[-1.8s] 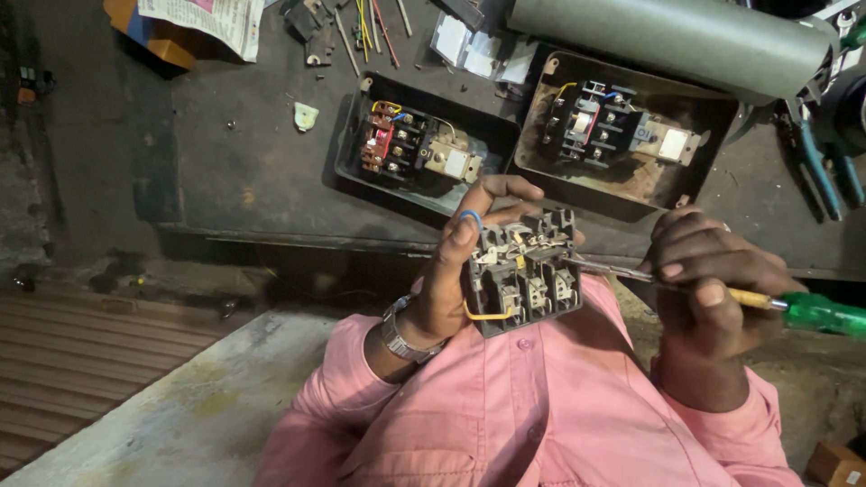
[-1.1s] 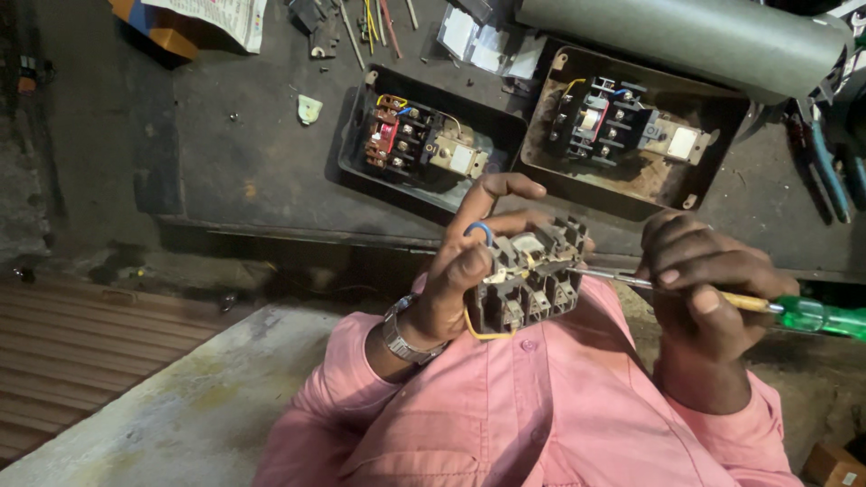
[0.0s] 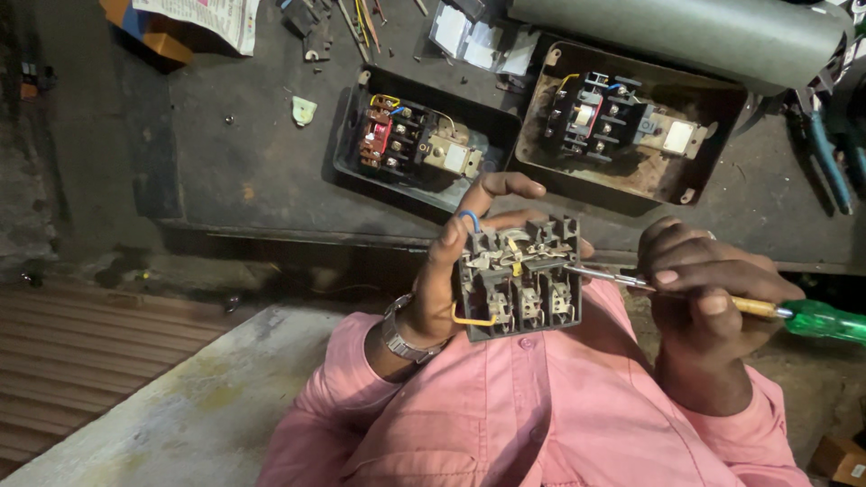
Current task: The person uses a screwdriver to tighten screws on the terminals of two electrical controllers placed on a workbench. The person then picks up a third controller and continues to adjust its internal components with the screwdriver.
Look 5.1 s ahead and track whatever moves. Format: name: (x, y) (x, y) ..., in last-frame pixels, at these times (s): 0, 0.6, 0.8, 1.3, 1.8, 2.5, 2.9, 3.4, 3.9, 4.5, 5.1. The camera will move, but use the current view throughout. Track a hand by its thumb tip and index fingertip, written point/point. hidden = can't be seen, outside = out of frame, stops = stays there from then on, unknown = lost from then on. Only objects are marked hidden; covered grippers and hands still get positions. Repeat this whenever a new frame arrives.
grey relay block with yellow and blue wires: (521, 277) (520, 280) (517, 278) (519, 278) (523, 282) (523, 292) (521, 297) (522, 292) (529, 286) (535, 291) (526, 284)
green-handled screwdriver: (755, 307) (748, 310) (758, 307) (751, 303) (750, 305) (753, 312) (752, 315) (787, 308) (744, 321) (739, 322) (755, 313)
left hand: (453, 223)/(532, 188) (465, 250)/(532, 186) (458, 244)/(528, 188) (461, 233)/(528, 193) (462, 241)/(537, 209) (468, 283)/(535, 202) (470, 297)/(535, 206) (471, 301)/(527, 207) (483, 274)/(531, 197) (497, 281)/(532, 196) (480, 269)/(529, 201)
right hand: (712, 298)/(669, 281) (703, 304)/(661, 286) (715, 301)/(672, 285) (710, 297)/(666, 281) (710, 302)/(664, 286) (714, 314)/(665, 299) (711, 317)/(662, 303) (755, 309)/(705, 299) (700, 317)/(665, 290) (688, 308)/(652, 293) (708, 303)/(671, 291)

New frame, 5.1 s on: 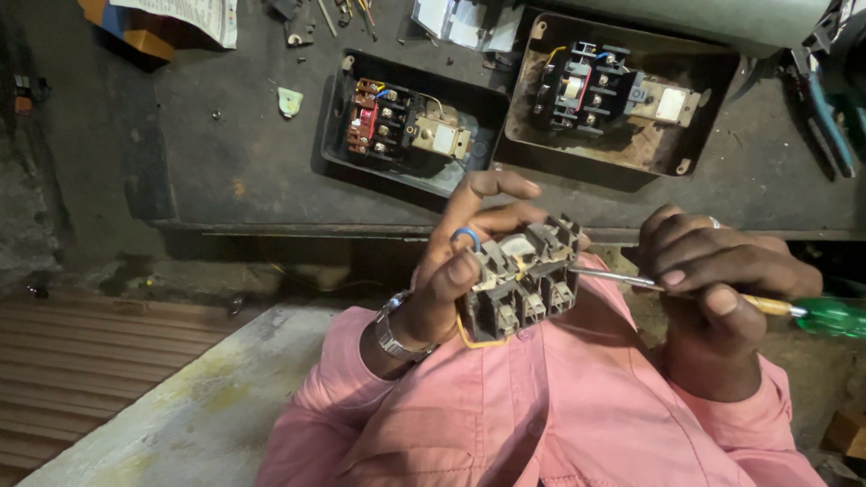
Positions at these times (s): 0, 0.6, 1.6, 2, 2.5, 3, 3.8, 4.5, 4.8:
grey relay block with yellow and blue wires: (520, 280) (518, 282) (518, 282) (525, 281) (528, 294) (530, 293) (532, 267) (546, 268) (547, 267)
green-handled screwdriver: (763, 304) (752, 303) (751, 305) (752, 304) (750, 316) (749, 315) (710, 353) (691, 336) (681, 330)
left hand: (468, 266)/(523, 191) (467, 266)/(526, 189) (468, 270)/(522, 191) (476, 268)/(534, 184) (489, 278)/(542, 193) (494, 272)/(543, 192) (474, 211)/(544, 195) (488, 191)/(561, 205) (498, 186)/(566, 202)
right hand: (713, 295)/(674, 281) (702, 291)/(664, 280) (708, 304)/(668, 288) (706, 294)/(664, 276) (699, 301)/(662, 285) (704, 288)/(672, 294) (630, 328)/(637, 303) (611, 304)/(622, 278) (596, 305)/(601, 279)

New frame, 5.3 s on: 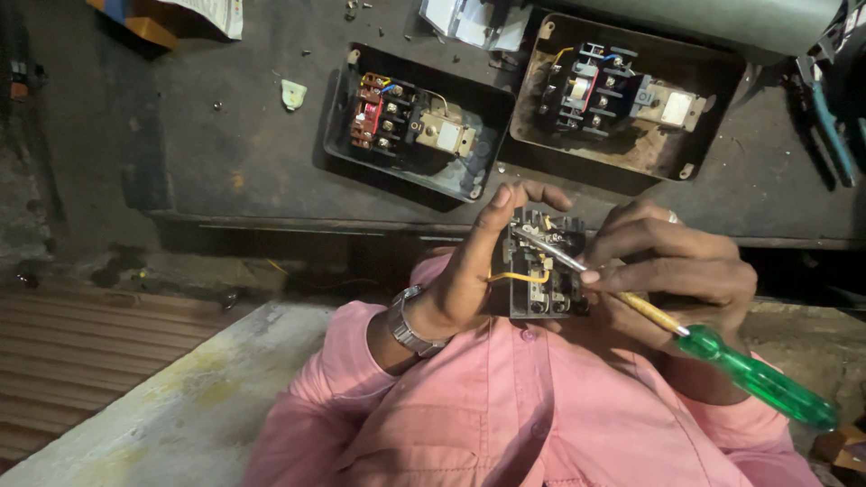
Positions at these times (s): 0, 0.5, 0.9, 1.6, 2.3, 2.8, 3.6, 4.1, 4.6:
grey relay block with yellow and blue wires: (544, 264) (541, 268) (542, 268) (543, 278) (543, 275) (532, 285) (465, 222) (453, 217) (278, 205)
green-handled screwdriver: (667, 323) (662, 319) (662, 316) (672, 325) (671, 325) (668, 329) (692, 242) (830, 141) (745, 139)
left hand: (499, 185)/(564, 202) (497, 186)/(568, 206) (499, 187)/(570, 205) (518, 197)/(573, 210) (512, 195)/(568, 205) (523, 219)/(565, 214) (446, 207)/(473, 171) (454, 212)/(455, 181) (273, 200)/(249, 196)
right hand: (585, 299)/(595, 276) (595, 309)/(595, 281) (598, 307)/(599, 279) (594, 307)/(598, 284) (596, 321)/(599, 288) (600, 330)/(593, 297) (617, 236)/(631, 233) (763, 170)/(772, 202) (769, 167)/(780, 161)

